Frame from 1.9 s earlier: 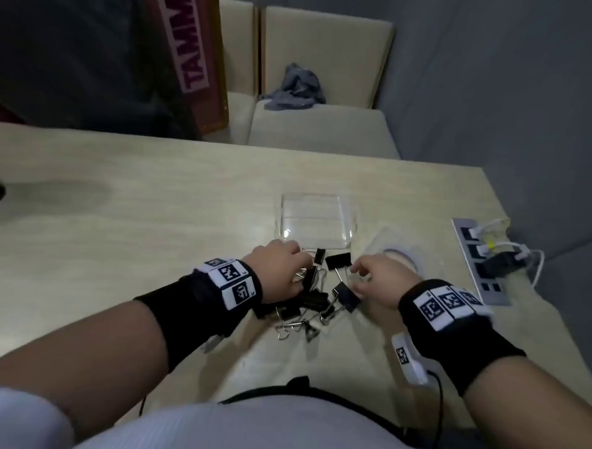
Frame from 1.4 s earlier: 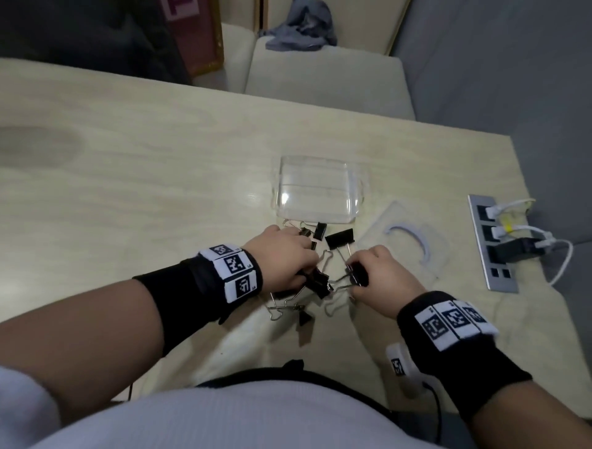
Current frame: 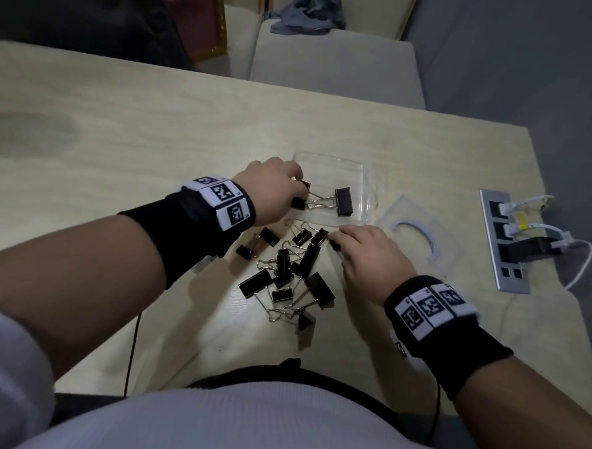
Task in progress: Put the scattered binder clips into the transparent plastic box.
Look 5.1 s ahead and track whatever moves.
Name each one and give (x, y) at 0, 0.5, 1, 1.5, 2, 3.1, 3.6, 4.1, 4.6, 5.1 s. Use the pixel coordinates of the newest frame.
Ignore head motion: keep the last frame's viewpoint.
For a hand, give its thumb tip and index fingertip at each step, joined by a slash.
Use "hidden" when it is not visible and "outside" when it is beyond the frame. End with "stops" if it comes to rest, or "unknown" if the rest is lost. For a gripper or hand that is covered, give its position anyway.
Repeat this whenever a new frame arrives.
large black binder clip: (335, 243) (354, 254) (351, 276) (344, 287) (360, 264) (330, 196) stops
large black binder clip: (319, 289) (322, 296) (319, 296) (316, 245) (313, 194) (301, 202) (301, 202) (301, 202) hidden hidden
large black binder clip: (304, 321) (304, 321) (304, 321) (304, 321) (304, 321) (304, 321) (304, 321) (327, 304) (373, 229) (350, 190)
large black binder clip: (255, 283) (255, 283) (255, 283) (255, 283) (255, 283) (255, 283) (251, 283) (256, 280) (294, 201) (306, 192)
small black binder clip: (319, 237) (319, 237) (319, 237) (319, 237) (319, 237) (303, 249) (331, 238) stops
left hand: (286, 198)/(307, 194) (307, 292)/(332, 282) (307, 284)/(337, 283) (301, 276)/(320, 260) (318, 208)/(321, 179) (282, 238)/(284, 230) (254, 279)/(262, 256) (262, 273)/(273, 256) (293, 217)/(298, 186) (307, 204)/(304, 186)
right hand: (348, 257)/(333, 237) (353, 257)/(355, 243) (363, 282)/(361, 264) (364, 298)/(339, 279) (364, 281)/(369, 259) (313, 259)/(305, 246) (297, 305)/(298, 284) (310, 316)/(315, 282) (358, 229)/(362, 215) (345, 195)/(349, 177)

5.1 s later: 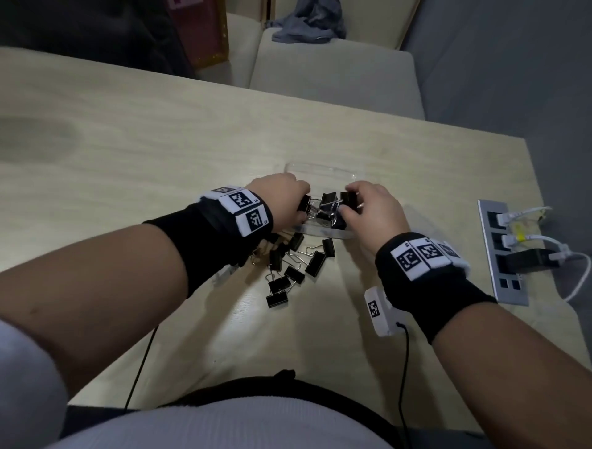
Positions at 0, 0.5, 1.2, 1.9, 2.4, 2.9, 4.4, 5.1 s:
large black binder clip: (348, 202) (343, 214) (354, 216) hidden hidden hidden (354, 249) (354, 249)
large black binder clip: (303, 204) (311, 204) (314, 204) hidden hidden hidden (313, 243) (313, 243)
small black binder clip: (328, 247) (328, 247) (328, 247) (328, 247) (328, 247) (328, 248) (329, 204) (329, 204)
small black binder clip: (295, 242) (295, 242) (295, 242) hidden hidden (296, 244) (316, 161) (304, 201)
left hand: (305, 213)/(302, 195) (312, 209)/(313, 201) (319, 204)/(328, 190) (329, 222)/(344, 211) (314, 232)/(329, 215) (292, 240)/(302, 231) (322, 169)/(316, 139) (275, 213)/(289, 199)
right hand: (343, 204)/(347, 187) (346, 204)/(347, 196) (360, 216)/(358, 205) (351, 228)/(339, 212) (346, 231)/(341, 211) (332, 252)/(325, 238) (347, 174)/(358, 157) (337, 246)/(339, 218)

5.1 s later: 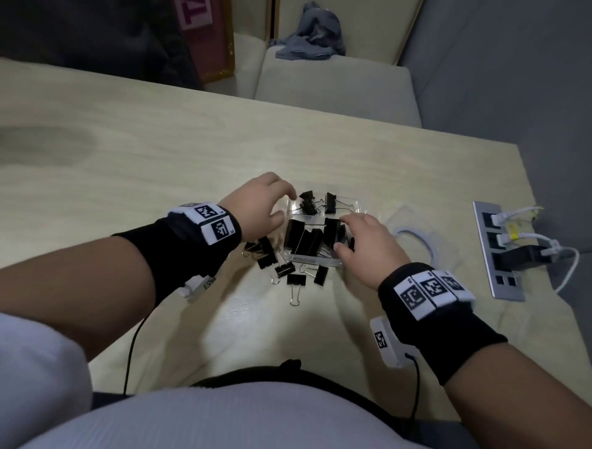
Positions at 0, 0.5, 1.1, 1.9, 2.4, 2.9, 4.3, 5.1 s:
small black binder clip: (321, 275) (315, 283) (330, 209) (334, 201) stops
small black binder clip: (285, 269) (285, 269) (285, 269) (285, 269) (285, 269) (293, 265) (351, 209) (356, 211)
small black binder clip: (266, 261) (266, 261) (266, 261) (266, 261) (266, 261) (266, 261) (277, 285) hidden
small black binder clip: (296, 280) (296, 280) (296, 280) (304, 267) (309, 260) hidden hidden hidden
small black binder clip: (265, 245) (260, 250) (286, 186) (316, 196) (316, 196) (316, 196) (316, 196) hidden
small black binder clip: (252, 247) (252, 247) (252, 247) (256, 255) (262, 256) (257, 226) hidden hidden
left hand: (280, 211)/(293, 198) (255, 259)/(265, 247) (297, 196)/(289, 185) (250, 262)/(251, 247) (265, 269)/(260, 256) (259, 236)/(255, 225) (276, 293)/(282, 281) (307, 241)/(316, 203)
right hand: (338, 241)/(340, 216) (332, 296)/(313, 278) (328, 217)/(328, 205) (304, 297)/(297, 283) (308, 263)/(299, 260) (292, 264)/(285, 254) (347, 233)/(351, 214) (370, 236)/(362, 223)

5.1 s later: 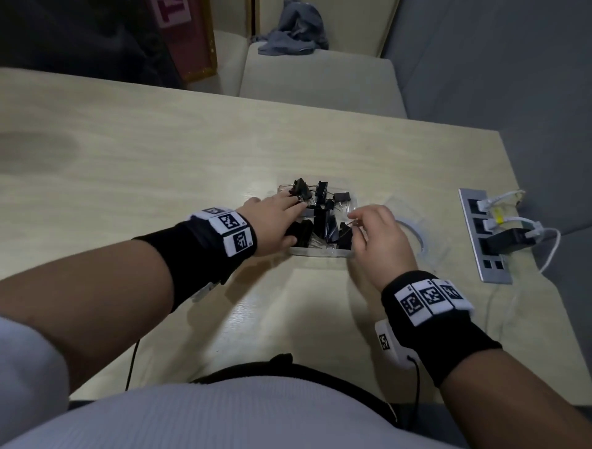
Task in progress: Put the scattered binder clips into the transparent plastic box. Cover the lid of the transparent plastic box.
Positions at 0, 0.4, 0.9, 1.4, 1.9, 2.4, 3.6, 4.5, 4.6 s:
transparent plastic box: (316, 219) (316, 219) (316, 219) (316, 228) (305, 238) stops
transparent lid with handle: (409, 238) (409, 238) (409, 238) (409, 238) (401, 244) (396, 258) (309, 217) (305, 223) (304, 226)
large black binder clip: (345, 237) (329, 266) stops
left hand: (296, 236)/(304, 198) (300, 238)/(306, 197) (313, 252)/(328, 214) (314, 248)/(332, 216) (305, 227)/(309, 186) (286, 251)/(292, 188) (271, 197)/(264, 216) (264, 205)/(255, 226) (264, 206)/(253, 227)
right hand: (359, 228)/(350, 215) (332, 251)/(320, 241) (323, 254)/(318, 237) (356, 238)/(355, 225) (370, 270)/(403, 245) (404, 259)/(438, 255) (343, 202)/(359, 174) (355, 223)/(354, 235) (352, 226)/(353, 237)

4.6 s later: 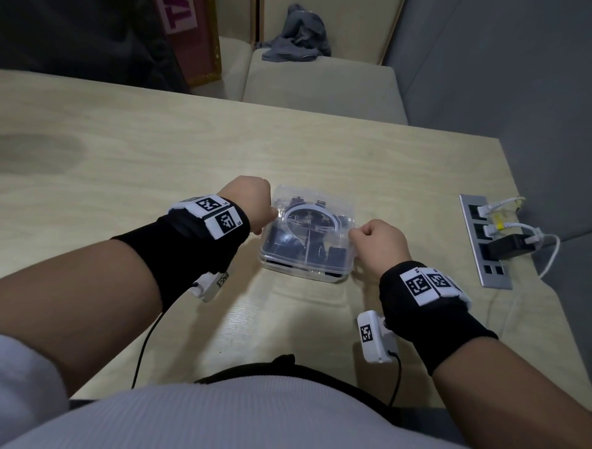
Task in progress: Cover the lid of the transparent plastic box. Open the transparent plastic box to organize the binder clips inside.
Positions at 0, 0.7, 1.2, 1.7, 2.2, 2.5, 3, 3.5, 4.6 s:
transparent lid with handle: (309, 229) (324, 205) (294, 179) (279, 178) (280, 175) (278, 171) (277, 176) stops
large black binder clip: (320, 241) (320, 241) (320, 241) (312, 251) (322, 237) (318, 251) (318, 246) (311, 257) (326, 257)
left hand: (269, 209)/(258, 230) (286, 185)/(275, 174) (255, 162)/(257, 166) (243, 161)/(249, 168) (242, 160)/(244, 162) (242, 155)/(242, 157) (242, 157)/(240, 160) (243, 159)/(241, 161) (246, 160)/(245, 161)
right hand: (355, 230)/(356, 241) (371, 208)/(369, 207) (346, 224)/(332, 224) (314, 259)/(316, 249) (333, 224)/(333, 222) (329, 231)/(328, 235) (333, 227)/(327, 229) (318, 238)/(314, 236) (326, 243)/(320, 242)

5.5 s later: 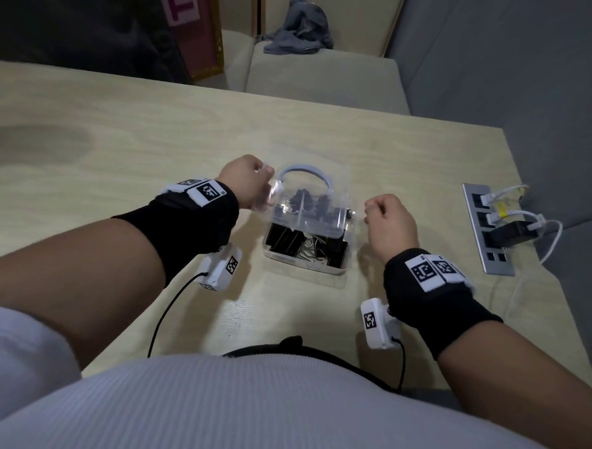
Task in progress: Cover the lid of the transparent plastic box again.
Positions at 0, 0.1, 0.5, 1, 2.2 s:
transparent lid with handle: (308, 192) (311, 205) (314, 222) stops
left hand: (272, 166)/(271, 173) (281, 177)/(278, 185) (282, 198)/(263, 209) (277, 196)/(261, 206) (273, 193)/(263, 205)
right hand: (371, 200)/(365, 205) (371, 194)/(364, 208) (352, 220)/(355, 209) (359, 220)/(354, 208) (359, 217)/(361, 213)

